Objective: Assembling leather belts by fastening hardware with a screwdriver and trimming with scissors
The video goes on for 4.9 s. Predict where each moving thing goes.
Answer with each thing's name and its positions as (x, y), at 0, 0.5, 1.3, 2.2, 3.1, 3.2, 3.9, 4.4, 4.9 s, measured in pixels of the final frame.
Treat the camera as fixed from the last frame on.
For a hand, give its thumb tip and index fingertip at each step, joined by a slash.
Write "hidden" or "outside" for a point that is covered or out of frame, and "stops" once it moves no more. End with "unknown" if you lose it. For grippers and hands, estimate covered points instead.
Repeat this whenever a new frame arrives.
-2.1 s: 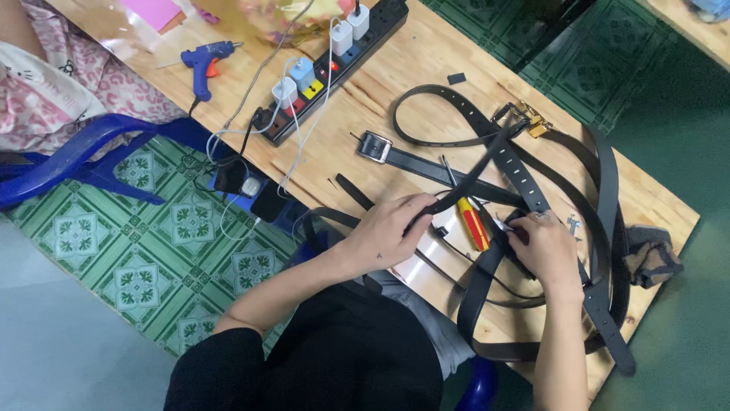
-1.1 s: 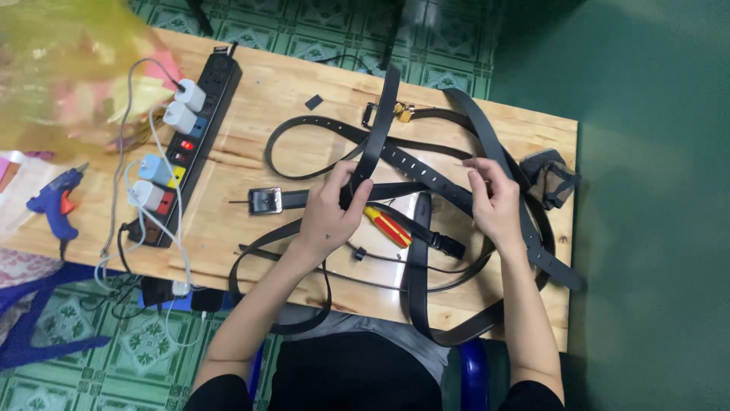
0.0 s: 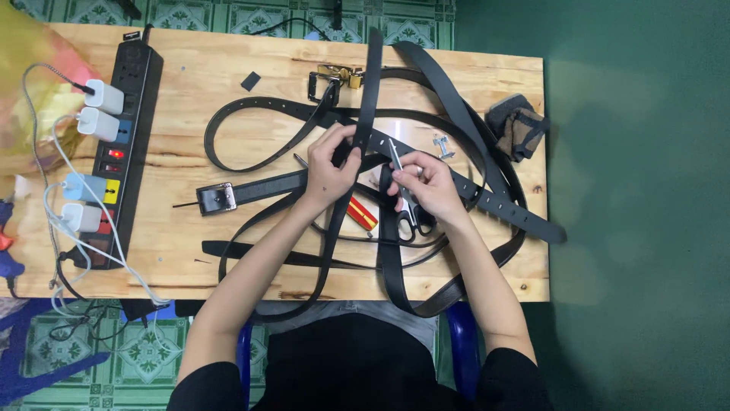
narrow black leather strap without buckle: (341, 205) (341, 161) (340, 168) (382, 165) (413, 142) (411, 139) (408, 147) (378, 166) (318, 289)
thin metal hole punch: (395, 155) (404, 150) (383, 175) hidden hidden hidden hidden hidden (370, 182)
left hand: (359, 147)/(364, 131) (333, 76)/(325, 55) (323, 102)/(310, 83) (290, 111)/(293, 78) (301, 123)/(298, 107) (295, 120)/(294, 106) (280, 111)/(280, 97) (328, 155)/(337, 152) (324, 146)/(318, 119)
right hand: (394, 176)/(389, 169) (401, 168)/(400, 164) (380, 187)/(379, 163) (381, 64)/outside (431, 41)/(429, 4) (440, 37)/(434, 7) (432, 37)/(426, 29) (385, 62)/(396, 47) (382, 184)/(388, 182)

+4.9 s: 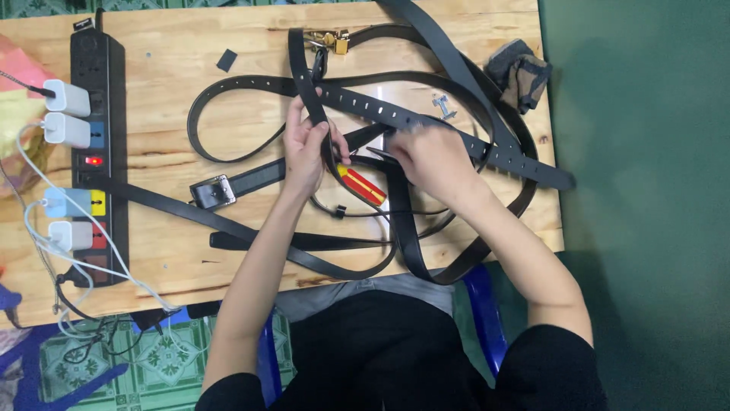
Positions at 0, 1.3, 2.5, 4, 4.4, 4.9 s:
narrow black leather strap without buckle: (342, 272) (357, 277) (322, 301) (305, 307) (303, 305) (302, 290)
red and yellow screwdriver: (355, 182) (355, 182) (355, 182) (344, 180) (348, 186) (440, 223)
thin metal hole punch: (380, 153) (398, 133) (392, 245) hidden hidden hidden
thin black belt with black buckle: (371, 163) (371, 163) (371, 163) (312, 192) (338, 189) (338, 189)
left hand: (326, 121)/(315, 91) (372, 136)/(369, 100) (339, 226)/(314, 211) (334, 250)/(316, 240) (332, 249)/(317, 240) (336, 237)/(325, 215)
right hand: (393, 154)/(399, 151) (405, 145)/(396, 137) (408, 254)/(397, 228) (357, 189)/(368, 181) (363, 208)/(368, 187) (466, 235)/(457, 199)

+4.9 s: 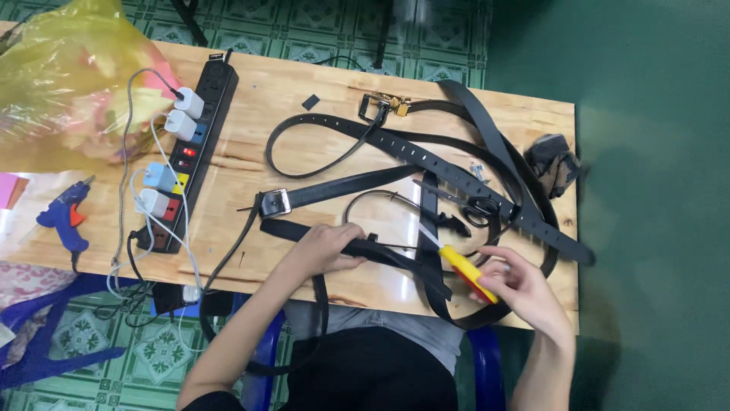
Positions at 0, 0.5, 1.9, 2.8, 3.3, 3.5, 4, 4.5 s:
narrow black leather strap without buckle: (322, 299) (322, 298) (340, 278) (344, 264) (346, 283) (342, 304) (326, 308) (326, 314)
red and yellow screwdriver: (459, 264) (516, 284) (478, 261) (488, 274) (511, 279) (524, 270) (533, 253) (524, 260)
black belt with silver buckle: (354, 184) (354, 184) (393, 172) (401, 169) stops
thin black belt with black buckle: (394, 196) (394, 196) (411, 185) (421, 183) stops
black belt with gold buckle: (431, 274) (431, 274) (427, 255) (421, 248) stops
left hand: (363, 260)/(358, 238) (368, 257)/(362, 245) (381, 200)/(380, 195) (366, 169)/(383, 158) (373, 203)/(384, 193) (380, 253)/(387, 254) (373, 262)/(378, 261) (391, 265)/(401, 250)
right hand: (480, 282)/(477, 249) (504, 289)/(507, 289) (476, 263)/(477, 242) (481, 281)/(484, 237) (486, 290)/(491, 258) (490, 278)/(504, 261) (503, 253)/(517, 249) (498, 255)/(510, 258)

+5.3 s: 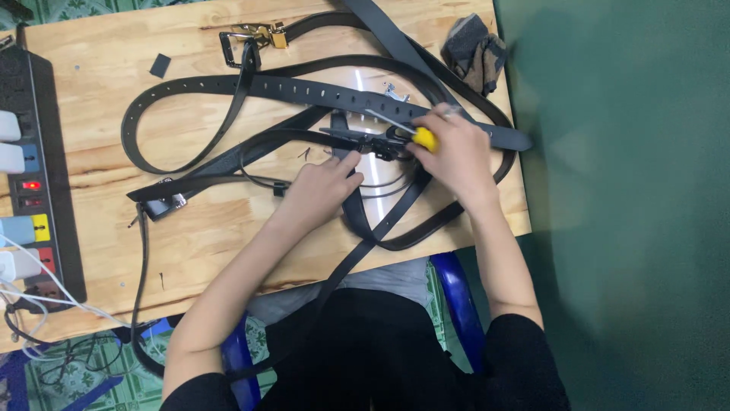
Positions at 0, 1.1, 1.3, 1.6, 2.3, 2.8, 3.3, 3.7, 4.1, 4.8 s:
narrow black leather strap without buckle: (331, 285) (331, 285) (331, 285) (331, 285) (331, 285) (331, 285) (367, 240) (282, 293) (392, 169) (368, 185)
red and yellow screwdriver: (421, 137) (576, 209) (523, 196) (485, 190) (547, 127) outside outside (515, 64) (517, 130) (534, 163)
black-handled scissors: (374, 138) (505, 169) (469, 164) (478, 155) (528, 111) outside outside (478, 37) (489, 98) (507, 127)
black belt with silver buckle: (291, 128) (209, 169) (213, 161) (205, 167) (219, 122) (228, 113) stops
thin black belt with black buckle: (317, 137) (315, 10) (320, 2) (323, 2) (315, 17) (253, 98) stops
black belt with gold buckle: (356, 215) (366, 114) (370, 99) (376, 91) (330, 54) (345, 75) (304, 128) stops
perforated black belt with dark buckle: (331, 95) (331, 95) (331, 95) (331, 95) (357, 80) (298, 81) stops
wide black leather strap: (399, 43) (399, 43) (399, 43) (399, 43) (418, 109) (423, 103) stops
left hand: (344, 197)/(357, 178) (291, 85)/(274, 47) (283, 87)/(275, 61) (290, 65)/(291, 66) (300, 112)/(273, 59) (317, 141)/(335, 114) (354, 265)/(353, 251) (343, 207)/(361, 200) (357, 184)/(380, 171) (353, 196)/(357, 186)
right hand: (411, 147)/(415, 125) (538, 193)/(551, 196) (490, 186)/(501, 181) (474, 169)/(481, 177) (508, 86)/(528, 97) outside outside (484, 63)/(494, 57) (493, 128)/(500, 124) (512, 149)/(519, 142)

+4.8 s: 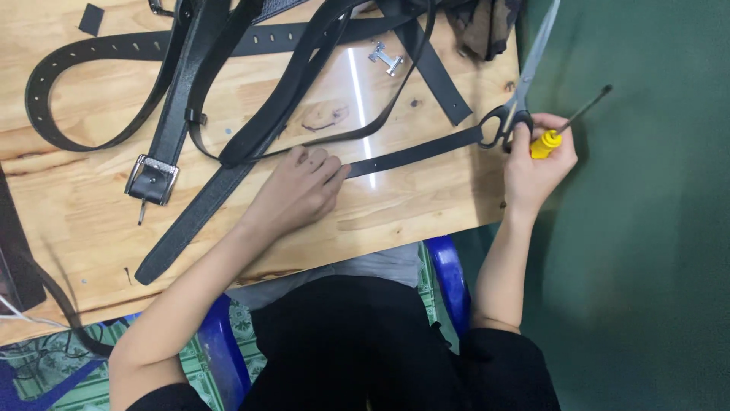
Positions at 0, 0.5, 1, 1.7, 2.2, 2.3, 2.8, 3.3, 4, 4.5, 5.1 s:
narrow black leather strap without buckle: (356, 169) (356, 163) (367, 165) (344, 176) (331, 183) (334, 179) (342, 184) (325, 184) (303, 190) (285, 233) (274, 215)
red and yellow screwdriver: (546, 143) (529, 156) (505, 161) (452, 160) (437, 166) (439, 169) (447, 175) (443, 167) stops
black-handled scissors: (517, 97) (499, 115) (459, 137) (410, 151) (394, 163) stops
left hand: (338, 184)/(343, 170) (351, 178)/(363, 167) (353, 174)/(365, 172) (334, 197)/(341, 195) (329, 200)/(334, 189) (326, 200)/(335, 187) (337, 183)/(348, 182) (316, 197)/(322, 181) (302, 205)/(309, 172) (272, 291)/(282, 205) (264, 259)/(261, 252)
right hand: (522, 126)/(530, 118) (503, 143)/(509, 123) (477, 158)/(470, 143) (439, 163)/(440, 155) (425, 172)/(423, 165) (430, 176)/(427, 168) (420, 174)/(421, 169) (430, 170)/(430, 166) stops

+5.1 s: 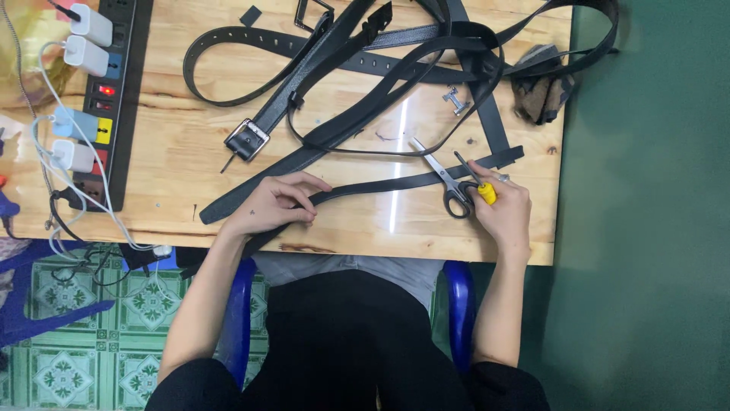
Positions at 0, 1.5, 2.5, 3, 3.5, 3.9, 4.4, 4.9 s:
narrow black leather strap without buckle: (331, 193) (337, 218) (292, 212) (310, 147) (290, 139) (286, 134) (305, 152) (315, 164)
red and yellow screwdriver: (485, 191) (482, 189) (485, 192) (484, 190) (485, 191) (483, 191) (485, 191) (503, 201)
black-handled scissors: (445, 179) (443, 179) (448, 179) (446, 177) (446, 178) (444, 175) (445, 177) (456, 193)
left hand: (317, 220)/(318, 212) (44, 271)/(50, 252) (124, 226)/(132, 226) (276, 65)/(204, 69) (240, 34)/(263, 22) (255, 41)/(256, 40) (374, 185)/(384, 177) (403, 179)/(398, 176)

